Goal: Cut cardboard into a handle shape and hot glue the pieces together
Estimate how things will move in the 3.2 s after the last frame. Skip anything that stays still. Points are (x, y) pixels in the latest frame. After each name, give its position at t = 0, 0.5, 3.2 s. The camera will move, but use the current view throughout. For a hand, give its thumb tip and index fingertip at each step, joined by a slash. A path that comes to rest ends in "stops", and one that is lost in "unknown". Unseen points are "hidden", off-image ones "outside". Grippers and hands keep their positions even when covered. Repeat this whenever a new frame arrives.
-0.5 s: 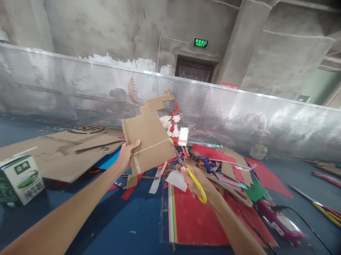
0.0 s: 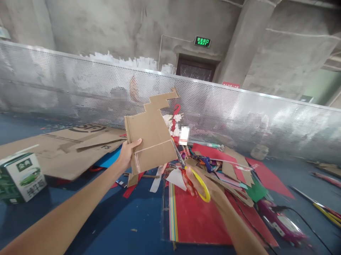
right hand: (181, 173)/(179, 170) (180, 172)/(178, 170) (180, 165)/(178, 175)

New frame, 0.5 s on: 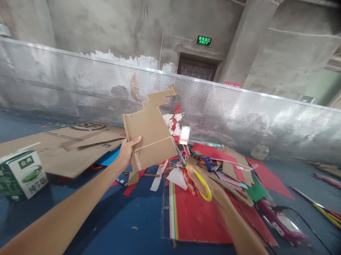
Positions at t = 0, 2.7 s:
right hand: (181, 171)/(179, 169) (181, 164)/(178, 174)

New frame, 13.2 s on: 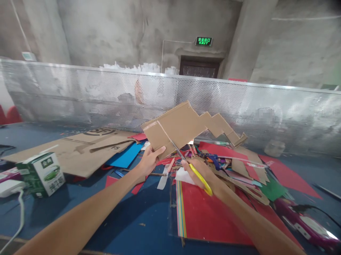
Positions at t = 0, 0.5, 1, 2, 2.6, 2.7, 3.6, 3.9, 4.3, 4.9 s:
stepped brown cardboard sheet: (179, 127) (176, 128) (177, 128) (177, 130) (180, 130) (181, 128) (183, 133) stops
left hand: (166, 148)/(165, 139) (163, 146)/(163, 140) (163, 145)/(162, 141) (162, 145)/(162, 141) (166, 147)/(165, 141) (166, 147)/(164, 143) (167, 149)/(169, 149) (167, 149)/(168, 147) (163, 147)/(163, 142) (165, 148)/(165, 142)

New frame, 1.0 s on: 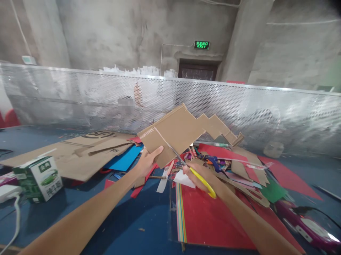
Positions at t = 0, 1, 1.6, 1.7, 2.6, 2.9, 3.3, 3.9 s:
stepped brown cardboard sheet: (176, 130) (177, 132) (180, 132) (180, 130) (182, 136) stops
left hand: (162, 148)/(161, 143) (162, 147)/(161, 144) (165, 150)/(164, 143) (165, 149)/(164, 145) (166, 151)/(169, 151) (166, 152)/(167, 149) (163, 149)/(162, 144) (164, 151)/(164, 144)

